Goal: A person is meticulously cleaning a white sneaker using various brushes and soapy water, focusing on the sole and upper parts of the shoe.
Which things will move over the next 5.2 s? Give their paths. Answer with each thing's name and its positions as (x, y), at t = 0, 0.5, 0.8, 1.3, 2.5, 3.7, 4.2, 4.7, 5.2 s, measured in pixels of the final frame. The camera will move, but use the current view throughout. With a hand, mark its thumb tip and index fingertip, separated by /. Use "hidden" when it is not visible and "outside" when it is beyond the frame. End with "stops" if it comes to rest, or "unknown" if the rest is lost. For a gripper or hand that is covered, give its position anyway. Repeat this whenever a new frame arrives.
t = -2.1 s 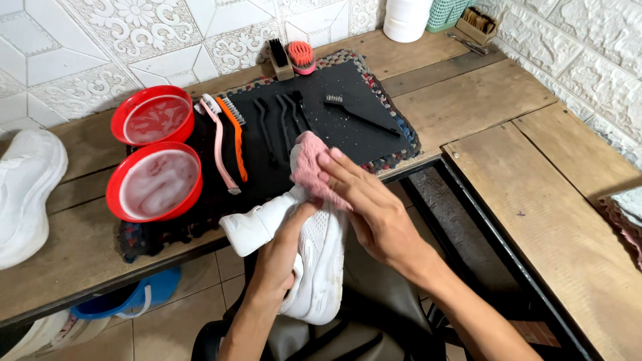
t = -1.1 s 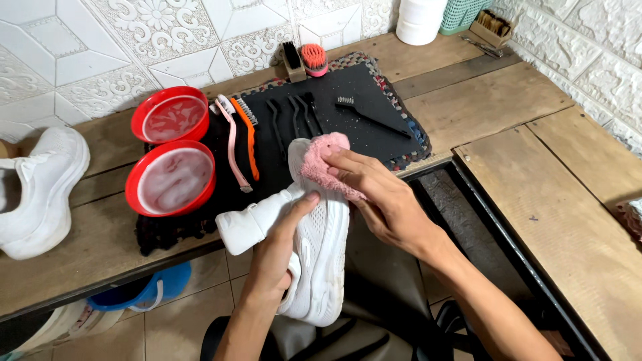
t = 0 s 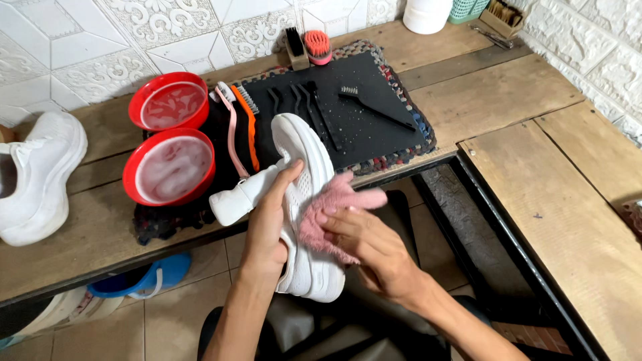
white mesh sneaker: (304, 206) (308, 210) (310, 216) (309, 224) (266, 253) (279, 207) (289, 202) (290, 204) (289, 208)
pink cloth: (331, 216) (394, 242) (520, 100) (505, 122) stops
black brush with pale bristles: (377, 108) (377, 108) (377, 108) (365, 108) (157, 149) (321, 220) (334, 241) (325, 243) (334, 235)
left hand: (297, 163)/(302, 155) (301, 176)/(305, 166) (303, 180)/(309, 171) (316, 194)/(314, 182) (262, 237)/(288, 225) (280, 166)/(296, 156) (297, 159)/(296, 156) (297, 159)/(295, 153) (294, 165)/(296, 160)
right hand: (349, 251)/(329, 238) (401, 202)/(380, 225) (555, 70)/(523, 79) (369, 123)/(377, 110) (196, 139)/(196, 134) (329, 236)/(348, 200) (329, 247)/(358, 224) (315, 248)/(352, 229) (328, 239)/(358, 220)

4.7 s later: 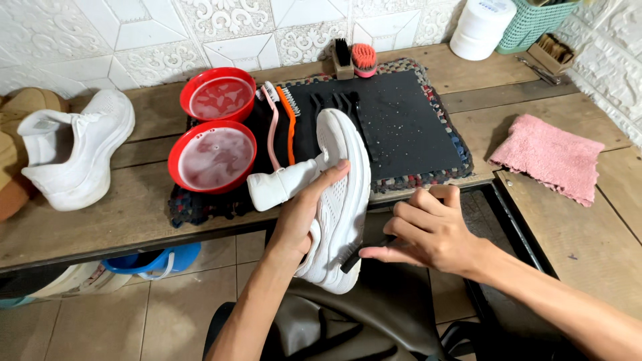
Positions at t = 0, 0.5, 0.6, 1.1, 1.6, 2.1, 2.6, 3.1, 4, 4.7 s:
white mesh sneaker: (337, 203) (335, 207) (339, 208) (341, 216) (341, 216) (337, 213) (329, 206) (318, 218) (308, 231) (307, 230)
black brush with pale bristles: (381, 244) (386, 238) (403, 190) (410, 190) (411, 178) (413, 174) (391, 223) (327, 134) (209, 125) (238, 88)
left hand: (355, 160)/(347, 155) (350, 165)/(346, 162) (355, 168)/(351, 165) (357, 178)/(352, 172) (368, 175)/(356, 171) (351, 169)/(342, 166) (339, 166)/(335, 164) (323, 177)/(331, 165) (307, 198)/(324, 188) (307, 194)/(324, 188)
right hand: (357, 249)/(395, 236) (368, 243)/(400, 228) (395, 196)/(428, 183) (401, 195)/(432, 181) (404, 183)/(436, 167) (402, 174)/(436, 165) (373, 233)/(402, 217) (337, 139)/(359, 124) (246, 121)/(227, 116) (282, 88)/(268, 85)

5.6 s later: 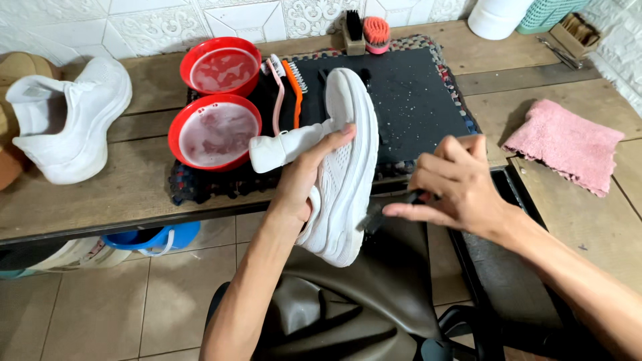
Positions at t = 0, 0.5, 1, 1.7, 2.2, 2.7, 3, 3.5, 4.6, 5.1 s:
white mesh sneaker: (341, 168) (350, 168) (352, 160) (376, 146) (380, 152) (366, 152) (352, 149) (352, 154) (341, 171) (306, 179)
black brush with pale bristles: (399, 204) (402, 205) (406, 207) (414, 228) (425, 182) (424, 151) (404, 174) (403, 177) (410, 171) (434, 89)
left hand: (352, 134)/(357, 122) (371, 123)/(363, 122) (374, 113)/(363, 116) (403, 162)/(386, 135) (388, 151)/(384, 174) (371, 153)/(369, 161) (356, 147)/(351, 148) (355, 154)/(354, 145) (344, 183)/(345, 157) (305, 196)/(297, 160)
right hand: (387, 217)/(419, 190) (389, 218)/(424, 198) (391, 209)/(419, 202) (392, 222)/(382, 212) (414, 165)/(453, 170) (416, 128)/(451, 144) (388, 155)/(423, 167) (398, 152)/(428, 171) (408, 149)/(433, 166) (436, 94)/(441, 93)

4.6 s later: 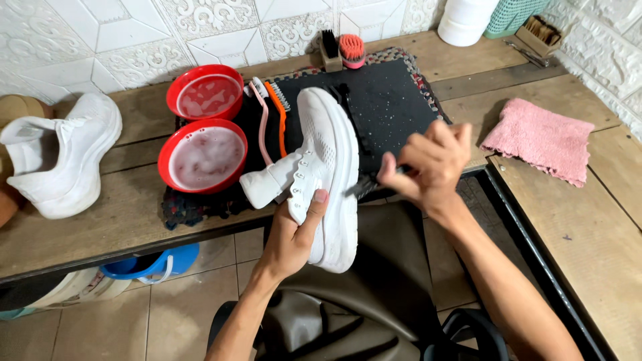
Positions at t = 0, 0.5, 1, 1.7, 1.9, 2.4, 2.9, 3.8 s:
white mesh sneaker: (323, 180) (290, 190) (266, 199) (204, 218) (194, 228) (168, 236) (162, 237) (160, 230)
black brush with pale bristles: (389, 175) (409, 97) (392, 113) stops
orange long-handled brush: (282, 118) (282, 118) (282, 118) (234, 76) (186, 89) (164, 102) (170, 82) (160, 140)
left hand: (325, 191)/(326, 167) (288, 207)/(281, 173) (273, 224)/(270, 202) (218, 240)/(197, 206) (200, 252)/(167, 221) (182, 258)/(149, 231) (173, 255)/(149, 225) (162, 250)/(129, 223)
right hand: (384, 155)/(410, 170) (410, 101)/(416, 100) (341, 116)/(350, 115) (279, 95)/(294, 100) (253, 87)/(251, 84) (218, 98)/(226, 87) (216, 84)/(222, 82) (236, 148)/(239, 141)

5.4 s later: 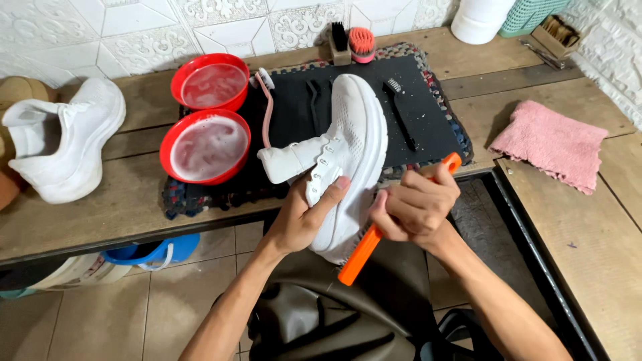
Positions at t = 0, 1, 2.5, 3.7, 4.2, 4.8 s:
white mesh sneaker: (346, 165) (337, 169) (348, 154) (354, 151) (353, 158) (347, 159)
orange long-handled brush: (396, 216) (418, 161) (424, 180) (409, 201) (429, 174) (403, 194)
left hand: (346, 188)/(353, 169) (345, 184)/(353, 165) (355, 171)/(351, 152) (356, 168)/(353, 140) (359, 169)/(357, 143) (351, 175)/(348, 153)
right hand: (397, 175)/(405, 203) (408, 140)/(421, 175) (406, 159)/(422, 184) (384, 184)/(394, 207) (401, 162)/(411, 187) (386, 171)/(403, 197)

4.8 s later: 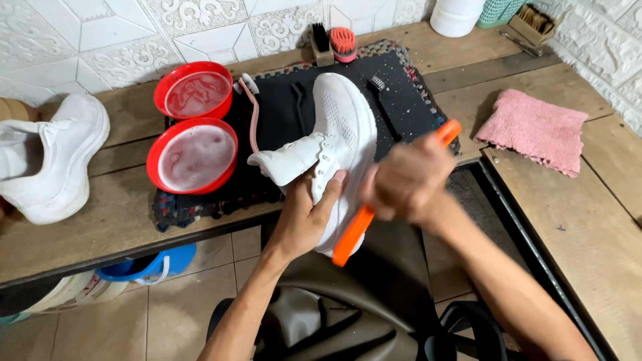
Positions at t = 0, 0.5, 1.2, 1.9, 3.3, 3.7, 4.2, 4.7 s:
white mesh sneaker: (339, 160) (329, 155) (318, 151) (335, 179) (317, 171) (332, 177) (310, 174) (303, 160)
pink cloth: (534, 130) (534, 130) (534, 130) (534, 130) (523, 112) (443, 130) (387, 238) (350, 191)
orange long-handled brush: (394, 193) (401, 203) (424, 186) (440, 138) (420, 106) stops
left hand: (344, 177)/(340, 155) (335, 165)/(328, 141) (323, 159)/(313, 134) (319, 172)/(322, 152) (317, 175)/(320, 157) (333, 181)/(330, 152) (310, 182)/(310, 159) (310, 171)/(306, 139)
right hand: (378, 171)/(396, 196) (375, 190)/(389, 213) (403, 175)/(408, 199) (439, 103)/(442, 144) (536, 113)/(517, 127) (450, 152)/(445, 135) (407, 206)/(389, 204) (365, 217)/(359, 215)

